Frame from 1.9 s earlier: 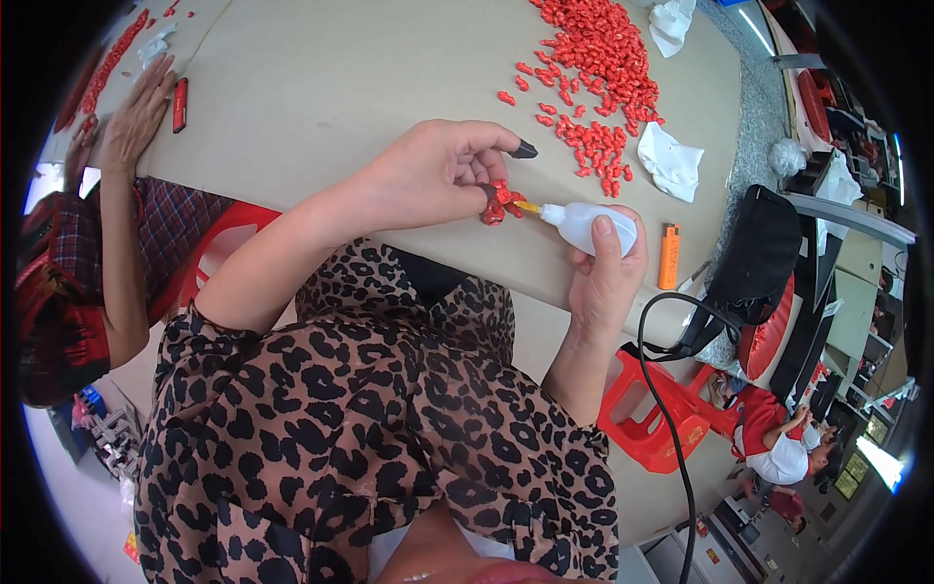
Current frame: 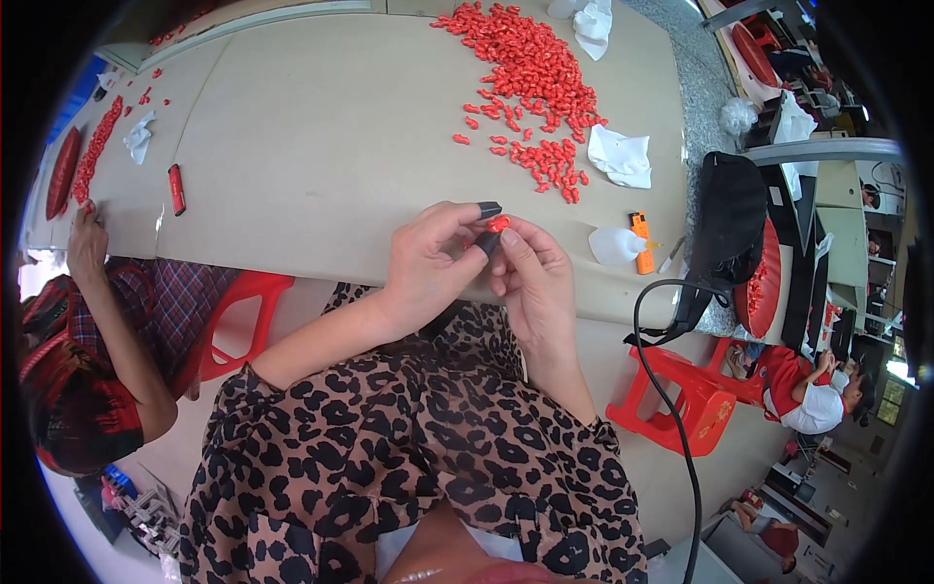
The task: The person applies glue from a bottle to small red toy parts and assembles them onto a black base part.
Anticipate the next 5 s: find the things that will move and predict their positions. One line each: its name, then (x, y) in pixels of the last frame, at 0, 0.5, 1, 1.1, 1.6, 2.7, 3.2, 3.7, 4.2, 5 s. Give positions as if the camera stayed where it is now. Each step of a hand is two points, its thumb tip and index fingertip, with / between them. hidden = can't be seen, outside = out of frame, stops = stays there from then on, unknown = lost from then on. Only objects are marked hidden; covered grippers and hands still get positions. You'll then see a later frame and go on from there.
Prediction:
cluster of red toy parts: (498, 226) (493, 240) (452, 230) (447, 226) (440, 233) (438, 243) (462, 229) (454, 229) (447, 225) (461, 223)
small red toy part: (498, 150) (498, 150) (498, 150) (498, 150) (504, 154) (513, 235) (502, 248) (489, 253) (487, 252) hidden
left hand: (484, 243)/(488, 213) (474, 239)/(481, 216) (442, 235)/(456, 220) (437, 231)/(451, 216) (425, 232)/(435, 220) (425, 245)/(432, 233) (443, 239)/(449, 225) (440, 241)/(448, 227) (435, 241)/(443, 227) (445, 239)/(456, 230)
right hand: (515, 234)/(503, 224) (513, 240)/(497, 235) (472, 229)/(470, 228) (468, 225)/(467, 224) (480, 159)/(486, 149) (484, 242)/(483, 228) (486, 241)/(483, 232) (471, 245)/(468, 234) (460, 242)/(459, 233) (475, 239)/(472, 230)

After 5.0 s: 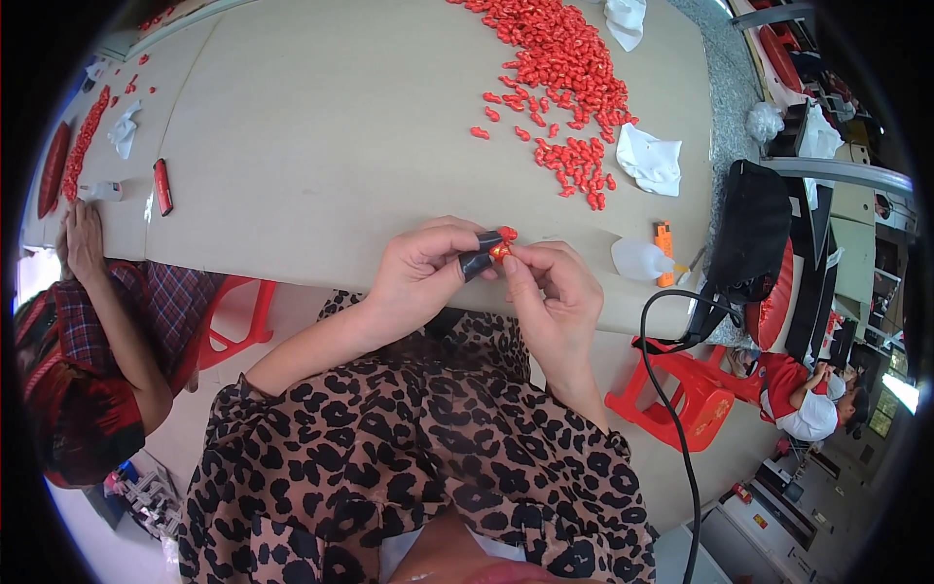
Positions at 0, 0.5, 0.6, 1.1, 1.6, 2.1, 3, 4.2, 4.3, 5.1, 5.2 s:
cluster of red toy parts: (502, 244) (498, 244) (498, 245) (488, 245) (478, 247) (478, 246) (455, 265) (475, 250) (476, 251) (475, 264) (475, 261)
left hand: (482, 261)/(497, 252) (467, 261)/(493, 260) (469, 262)/(492, 261) (452, 261)/(477, 260) (454, 262)/(477, 253) (456, 257)/(480, 239) (419, 282)/(450, 255) (445, 266)/(468, 244) (446, 268)/(469, 245) (443, 282)/(467, 256) (446, 279)/(468, 254)
right hand: (517, 264)/(515, 253) (508, 264)/(507, 254) (505, 265)/(504, 256) (493, 266)/(492, 255) (488, 267)/(490, 254) (489, 267)/(491, 255) (458, 285)/(463, 275) (482, 274)/(480, 257) (483, 275)/(481, 259) (479, 285)/(482, 275) (481, 283)/(483, 272)

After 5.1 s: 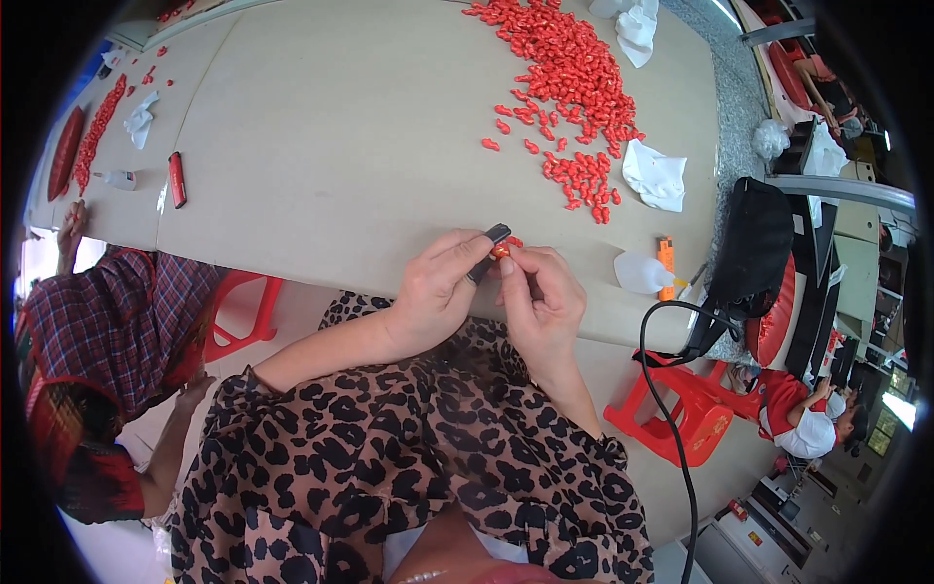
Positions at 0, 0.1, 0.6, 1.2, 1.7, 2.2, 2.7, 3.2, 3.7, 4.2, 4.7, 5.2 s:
cluster of red toy parts: (505, 248) (505, 246) (517, 241) (515, 246) (528, 179) (536, 193) (470, 363) (141, 472) (433, 227) (531, 254) (544, 247) (504, 258)
left hand: (475, 265)/(500, 239) (478, 262)/(501, 238) (492, 257)/(510, 234) (495, 267)/(509, 237) (512, 200)/(523, 172) (519, 213)/(531, 186) (443, 391)/(457, 352) (148, 487)/(122, 468) (417, 259)/(420, 224) (514, 276)/(523, 248) (521, 267)/(539, 238) (487, 270)/(509, 246)
right hand: (508, 268)/(511, 258) (509, 265)/(512, 255) (521, 258)/(518, 248) (517, 264)/(520, 254) (528, 198)/(530, 186) unknown

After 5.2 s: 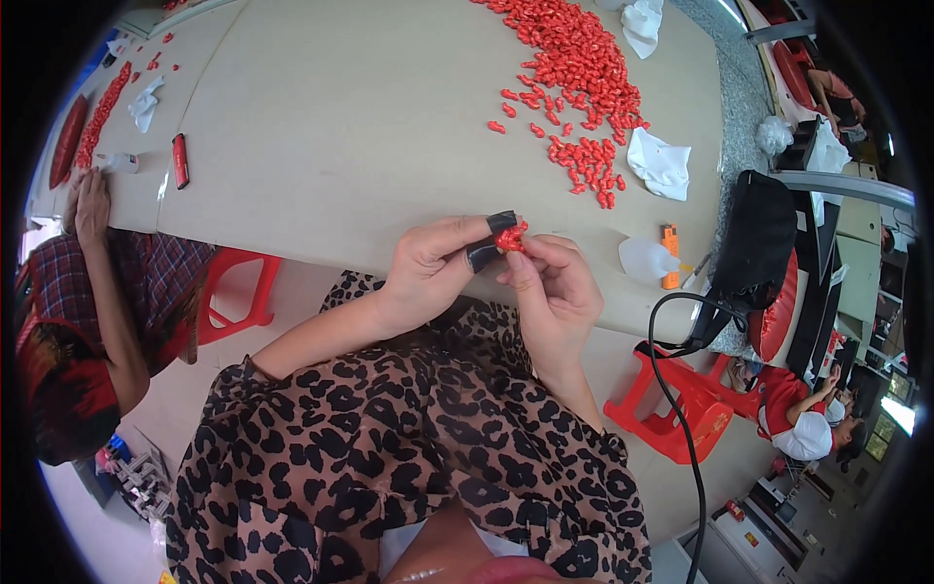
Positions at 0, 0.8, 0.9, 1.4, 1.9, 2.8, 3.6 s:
cluster of red toy parts: (511, 238) (521, 239) (520, 238) (536, 218) (499, 225) stops
crumpled white tissue: (658, 164) (658, 164) (658, 164) (658, 164) (624, 129) (499, 249) (499, 250)
left hand: (491, 251)/(516, 224) (507, 263)/(523, 230) (507, 261)/(523, 227) (523, 235)/(539, 200) (475, 226)/(500, 202) (484, 228)/(506, 208) (481, 231)/(505, 217)

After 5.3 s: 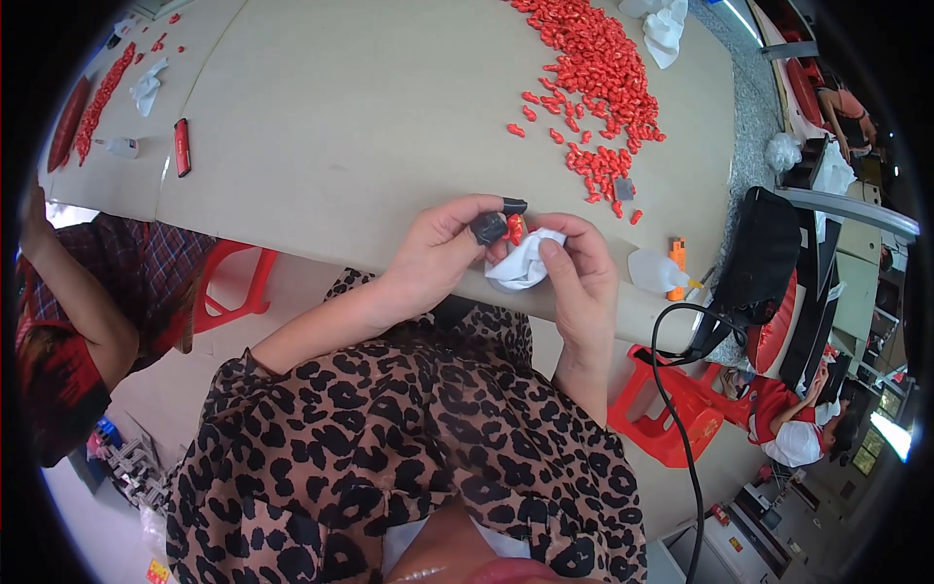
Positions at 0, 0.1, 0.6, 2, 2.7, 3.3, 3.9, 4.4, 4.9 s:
cluster of red toy parts: (515, 228) (518, 230) (524, 230) (524, 228) (541, 219) (570, 219) (580, 229) (586, 243) (576, 258)
crumpled white tissue: (522, 261) (524, 265) (517, 273) (666, 180) (682, 177) stops
left hand: (494, 229)/(518, 211) (497, 231)/(517, 213) (503, 242)/(523, 228) (502, 220)/(523, 199) (522, 228)/(538, 213) (551, 231)/(565, 213) (557, 240)/(577, 224) (560, 254)/(583, 243) (549, 269)/(570, 265)
right hand: (550, 241)/(541, 225) (557, 244)/(552, 224) (535, 244)/(534, 235) (671, 198)/(689, 189) (553, 232)/(548, 224) (584, 233)/(586, 220) (589, 245)/(594, 231) (594, 261)/(599, 249) (579, 280)/(583, 269)

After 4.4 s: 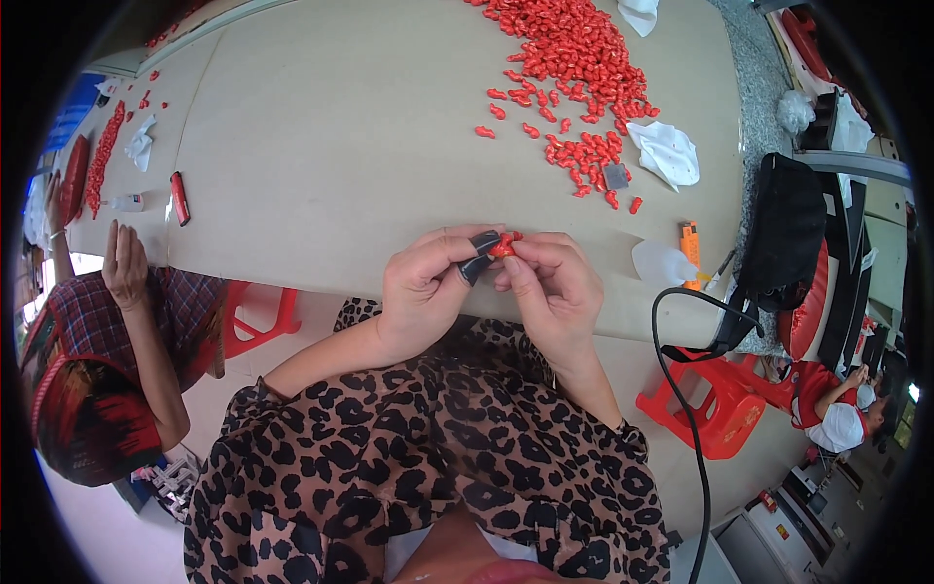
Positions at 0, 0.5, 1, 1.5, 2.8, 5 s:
cluster of red toy parts: (504, 245) (497, 265) (521, 255) (532, 236) (531, 237) (508, 235)
left hand: (480, 261)/(498, 247) (471, 279)/(489, 272) (493, 267)/(510, 257) (506, 245)/(522, 233) (508, 245)/(517, 232) (430, 111)/(451, 81)
right hand: (516, 264)/(517, 250) (505, 286)/(504, 274) (529, 270)/(533, 257) (543, 255)/(548, 236) (538, 254)/(543, 254) (581, 253)/(595, 237)

